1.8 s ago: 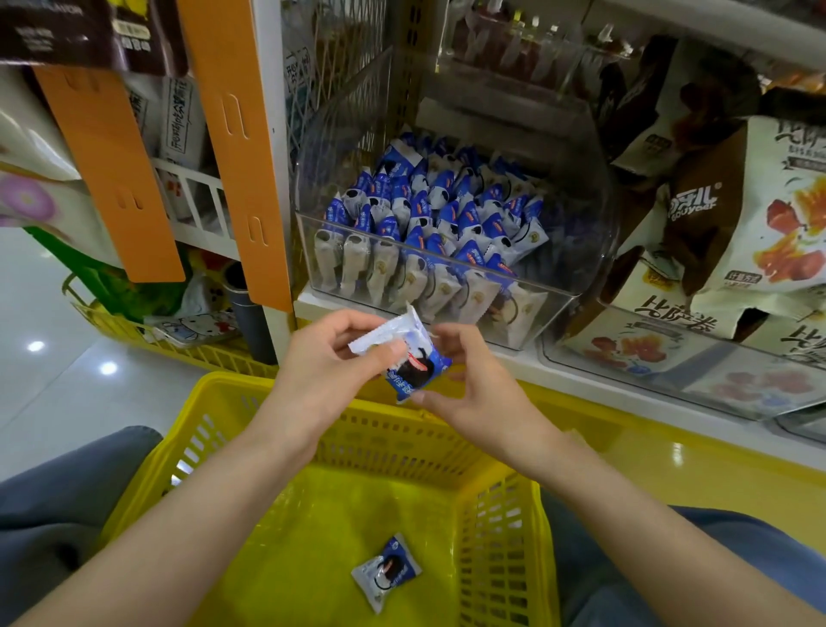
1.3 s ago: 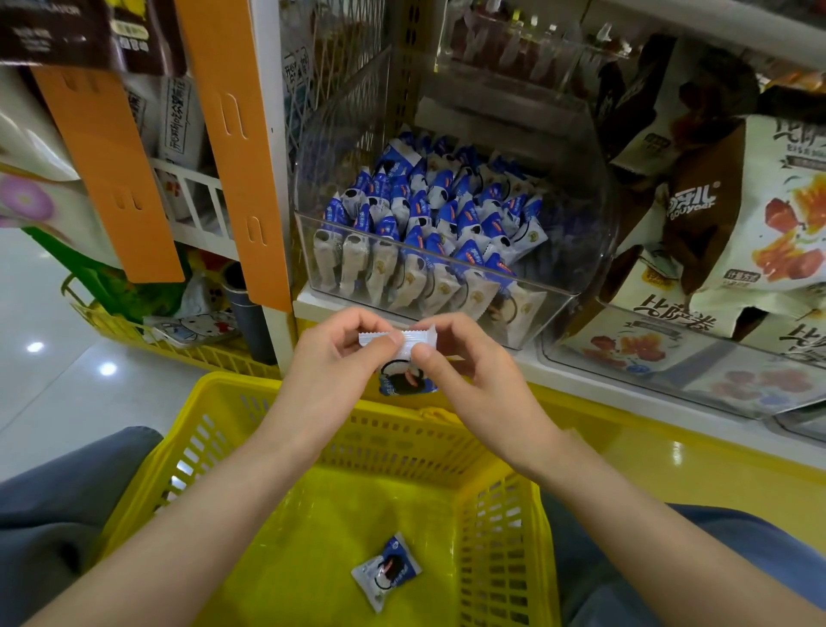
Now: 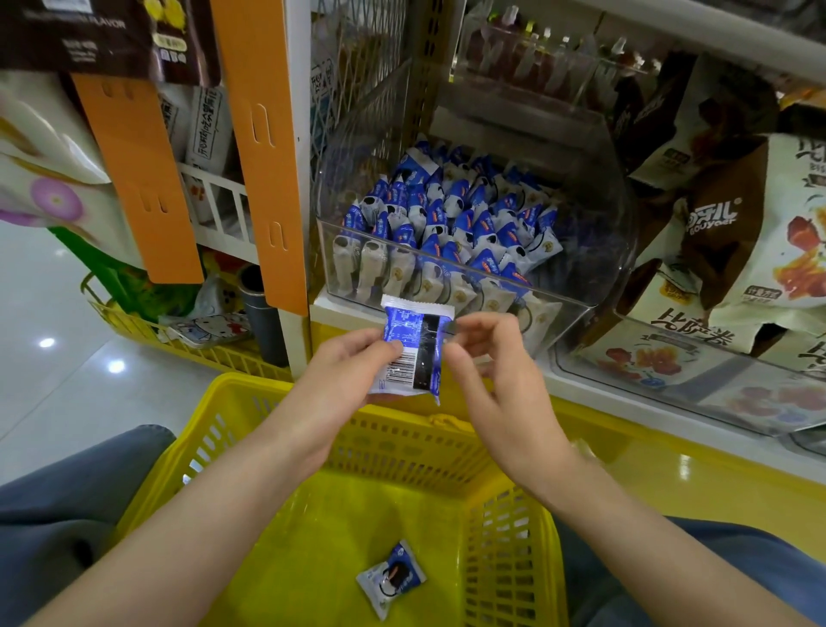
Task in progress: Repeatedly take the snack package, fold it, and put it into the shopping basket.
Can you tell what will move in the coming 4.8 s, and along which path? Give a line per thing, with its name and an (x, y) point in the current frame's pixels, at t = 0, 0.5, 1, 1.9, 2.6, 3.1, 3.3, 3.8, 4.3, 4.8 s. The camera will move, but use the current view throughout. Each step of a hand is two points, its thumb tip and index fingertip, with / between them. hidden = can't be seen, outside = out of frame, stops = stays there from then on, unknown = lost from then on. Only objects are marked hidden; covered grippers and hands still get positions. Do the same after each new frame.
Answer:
blue and white cookie packet: (412, 346) (426, 367) (420, 371) (463, 309) (553, 240) (541, 242) (533, 244) hidden hidden hidden
left hand: (402, 340)/(421, 340) (441, 366)/(434, 334) (401, 345)/(429, 338) (432, 308)/(441, 280) (422, 241)/(424, 266) (418, 240)/(432, 252) (423, 249)/(431, 261) (393, 233)/(399, 255) (393, 237)/(399, 256) (362, 243)/(389, 241)
right hand: (442, 344)/(446, 328) (431, 352)/(432, 358) (419, 353)/(425, 336) (461, 322)/(469, 286) (537, 230)/(554, 221) (527, 249)/(542, 236) (517, 233)/(527, 243) (474, 163)/(478, 167) (417, 136)/(423, 156) (455, 118)/(448, 124)

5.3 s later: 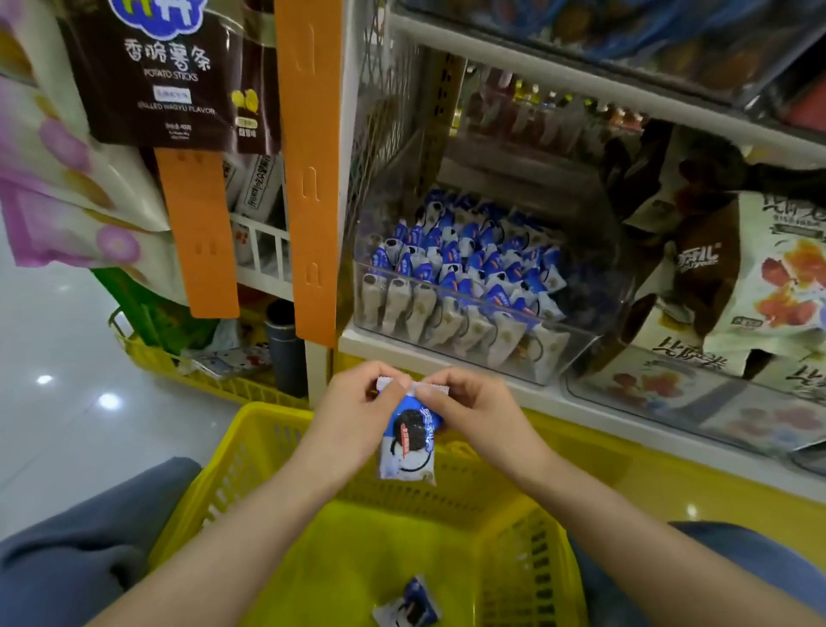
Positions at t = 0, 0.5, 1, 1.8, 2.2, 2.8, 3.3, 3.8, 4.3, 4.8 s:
blue and white cookie packet: (409, 430) (436, 404) (429, 423) (420, 447) (431, 445) (411, 379) (435, 395) (425, 410) (415, 404) (430, 377)
left hand: (406, 373)/(413, 386) (436, 386)/(435, 388) (420, 418)/(406, 403) (424, 404)/(424, 410) (423, 387)/(431, 408) (404, 371)/(416, 369) (429, 392)/(426, 364) (414, 399)/(429, 376) (395, 379)/(414, 387) (417, 370)/(433, 366)
right hand: (413, 390)/(411, 398) (453, 367)/(452, 373) (432, 420)/(436, 393) (413, 409)/(415, 408) (429, 397)/(428, 398) (422, 416)/(420, 412) (448, 379)/(436, 382) (431, 396)/(431, 388) (413, 406)/(421, 367) (414, 407)/(428, 365)

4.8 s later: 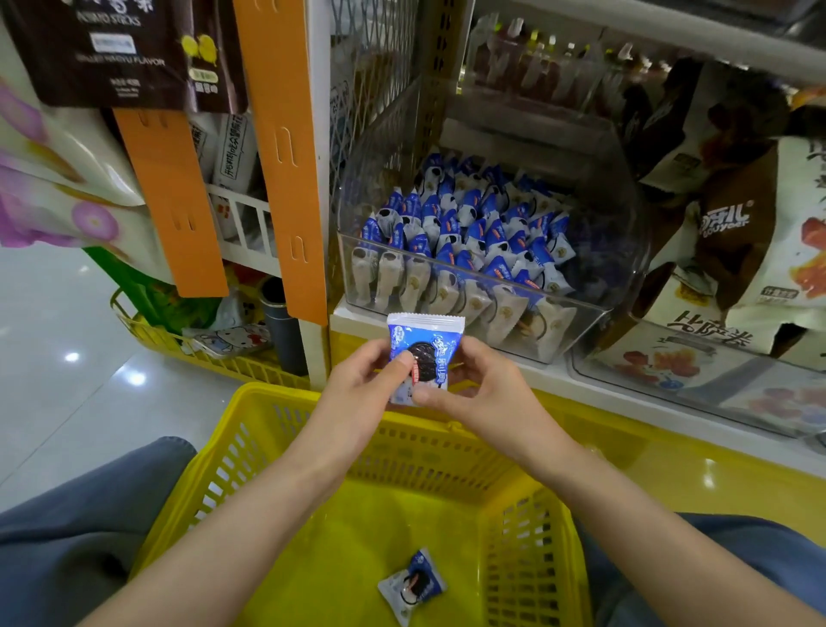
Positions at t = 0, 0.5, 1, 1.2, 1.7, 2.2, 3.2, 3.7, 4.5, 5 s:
blue and white cookie packet: (422, 358) (473, 265) (431, 156) (417, 175) (414, 174) hidden hidden hidden hidden hidden
blue and white cookie packet: hidden hidden hidden hidden hidden (447, 176) (403, 355) (406, 392) (431, 346) (417, 386)
left hand: (408, 351)/(425, 346) (418, 262)/(422, 229) (418, 243)/(415, 269) (420, 245)/(421, 264) (419, 243)/(422, 261) (422, 244)/(424, 261) (406, 335)/(405, 308) (404, 334)/(404, 362) (421, 354)/(402, 336) (397, 337)/(407, 352)
right hand: (405, 391)/(419, 346) (465, 281)/(469, 268) (431, 147)/(440, 160) (413, 166)/(428, 181) (409, 150)/(417, 175) (439, 185)/(452, 202) (420, 324)/(414, 329) (415, 358)/(414, 365) (463, 328)/(459, 336) (406, 388)/(415, 348)

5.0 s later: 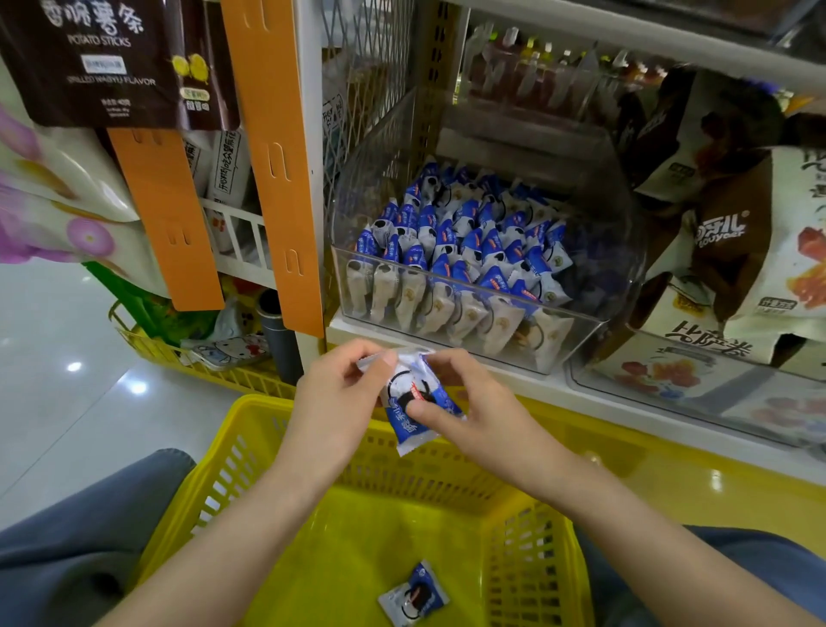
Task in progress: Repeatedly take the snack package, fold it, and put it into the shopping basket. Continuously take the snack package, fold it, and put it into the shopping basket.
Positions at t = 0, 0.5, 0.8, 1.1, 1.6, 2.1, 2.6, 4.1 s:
blue and white cookie packet: (413, 399) (418, 417) (423, 420) (431, 362) (401, 358) (424, 375) (419, 382) (454, 138)
left hand: (392, 350)/(402, 365) (412, 364)/(417, 384) (413, 367)/(421, 386) (393, 355)/(403, 380) (390, 347)/(413, 338) (443, 387)/(431, 341) (398, 362)/(422, 342) (405, 240)/(410, 239)
right hand: (401, 402)/(411, 360) (418, 368)/(422, 378) (416, 377)/(423, 380) (454, 339)/(458, 342) (429, 361)/(426, 346) (428, 362)/(426, 359) (426, 362)/(417, 346) (445, 136)/(457, 125)

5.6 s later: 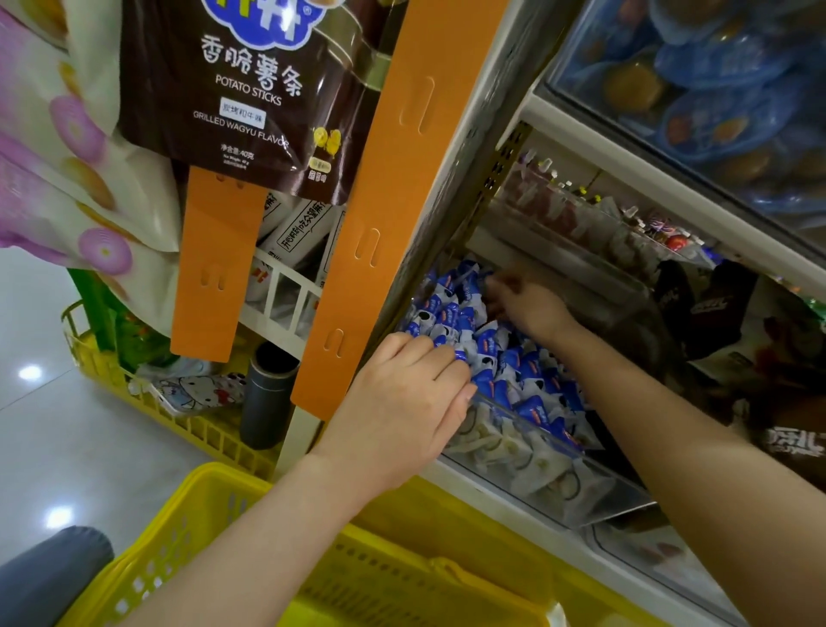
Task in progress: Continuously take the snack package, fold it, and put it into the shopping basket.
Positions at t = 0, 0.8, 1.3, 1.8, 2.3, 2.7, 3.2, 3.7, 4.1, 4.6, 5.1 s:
blue and white cookie packet: hidden (515, 306) (518, 390) (431, 522) (443, 557) (459, 532) (459, 498) (449, 553) (460, 582) (471, 516) (451, 525)
left hand: (467, 371)/(456, 382) (469, 379)/(455, 392) (473, 391)/(475, 355) (443, 527)/(447, 480) (450, 495)/(461, 509) (480, 535)/(461, 507) (449, 482)/(443, 469) (455, 509)/(465, 523) (461, 512)/(469, 536) (411, 467)/(433, 514) (439, 495)/(450, 486)
right hand: (486, 275)/(484, 290) (507, 300)/(507, 299) (547, 358)/(555, 351) (459, 501)/(446, 488) (464, 526)/(459, 520) (488, 504)/(488, 512) (462, 548)/(469, 487) (453, 537)/(450, 505) (470, 526)/(468, 531) (501, 509)/(496, 504) (480, 510)/(465, 500)

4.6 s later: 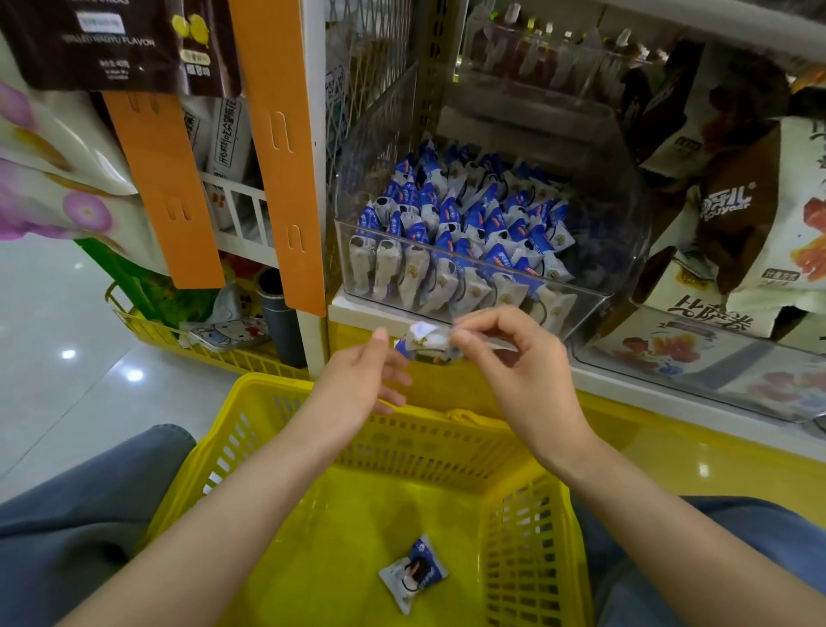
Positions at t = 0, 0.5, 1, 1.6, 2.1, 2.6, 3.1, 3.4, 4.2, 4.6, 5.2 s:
blue and white cookie packet: (429, 344) (425, 361) (423, 372) (424, 379) (434, 372) (415, 352) (455, 291) (499, 155) (455, 174) (454, 179) hidden
left hand: (383, 326)/(411, 358) (409, 340)/(421, 333) (434, 370)/(418, 339) (415, 351)/(416, 370) (420, 361)/(429, 330) (433, 348)/(433, 326) (407, 273)/(423, 252) (426, 224)/(429, 217) (417, 229)/(419, 249) stops
right hand: (454, 333)/(449, 330) (447, 344)/(434, 341) (428, 360)/(421, 344) (416, 359)/(420, 348) (430, 348)/(430, 338) (420, 354)/(428, 314) (455, 313)/(454, 290) (502, 156)/(502, 165) (444, 181)/(469, 191) (436, 177)/(461, 191) (433, 143)/(437, 141)

